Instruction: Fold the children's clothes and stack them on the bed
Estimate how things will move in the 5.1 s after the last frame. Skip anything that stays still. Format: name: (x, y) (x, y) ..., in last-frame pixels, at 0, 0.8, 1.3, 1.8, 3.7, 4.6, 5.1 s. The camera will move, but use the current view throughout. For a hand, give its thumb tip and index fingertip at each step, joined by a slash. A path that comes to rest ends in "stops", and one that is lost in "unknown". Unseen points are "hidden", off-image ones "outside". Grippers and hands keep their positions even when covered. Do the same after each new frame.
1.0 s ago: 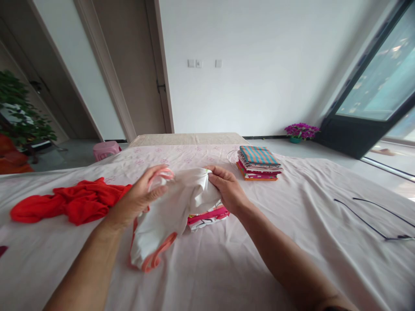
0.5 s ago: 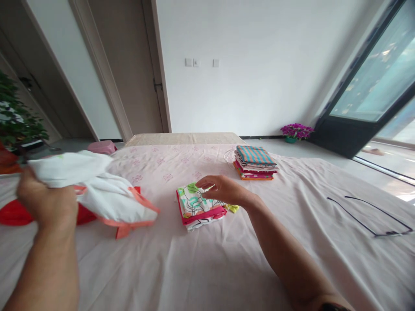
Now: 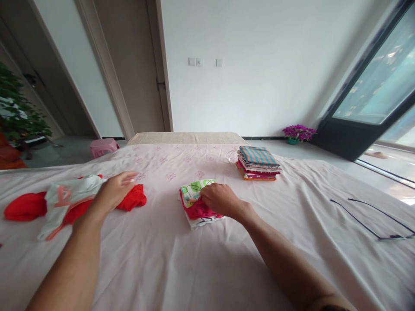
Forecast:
printed garment with lime trim: (196, 191) (197, 196) (205, 192) (196, 196) (109, 202) (99, 193) (99, 193)
bright pink garment: (200, 211) (200, 211) (200, 211) (200, 211) (201, 198) (186, 202) (179, 221)
left hand: (138, 181)/(137, 174) (179, 196)/(182, 193) (199, 205)/(197, 193) (181, 192)/(186, 191) (124, 175)/(121, 174) (167, 191)/(164, 194) (175, 198)/(173, 199)

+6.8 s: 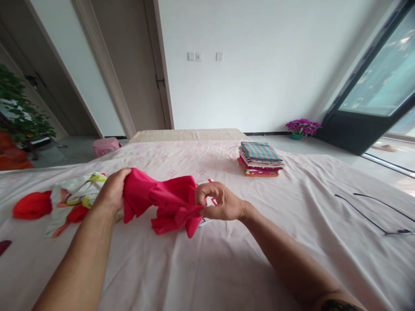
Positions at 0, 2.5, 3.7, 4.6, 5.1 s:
bright pink garment: (165, 200) (87, 196) stops
white garment with dark print: (209, 204) (195, 194) (187, 217) (188, 220) (178, 213)
left hand: (136, 171)/(135, 174) (157, 186)/(157, 181) (167, 176)/(165, 176) (178, 189)/(173, 183) (172, 180)/(169, 172)
right hand: (199, 216)/(205, 211) (201, 184)/(197, 186) (215, 173)/(207, 172) (207, 177)/(208, 177) (205, 183)/(200, 179)

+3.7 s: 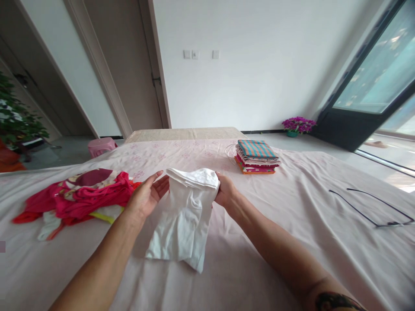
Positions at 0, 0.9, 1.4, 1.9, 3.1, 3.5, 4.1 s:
white garment with dark print: (185, 216) (185, 219) (176, 212) (148, 186) hidden (56, 198) (56, 198)
teal and orange striped garment: (257, 149) (257, 149) (257, 149) (257, 149) (257, 149) (257, 149) (250, 140)
left hand: (163, 175)/(162, 176) (175, 188)/(170, 183) (169, 180)/(166, 171) (100, 159)/(84, 146) unknown
right hand: (212, 172)/(204, 171) (204, 175)/(205, 176) (202, 182)/(197, 178) (214, 175)/(209, 173) (212, 186)/(208, 186) (233, 161)/(232, 153) (253, 140)/(253, 145)

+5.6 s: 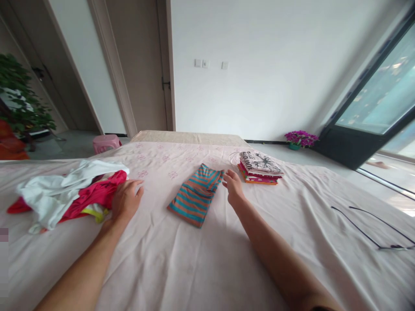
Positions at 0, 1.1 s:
teal and orange striped garment: (196, 195) (188, 212)
left hand: (143, 186)/(144, 182) (195, 208)/(191, 204)
right hand: (222, 173)/(223, 170) (212, 185)/(210, 187)

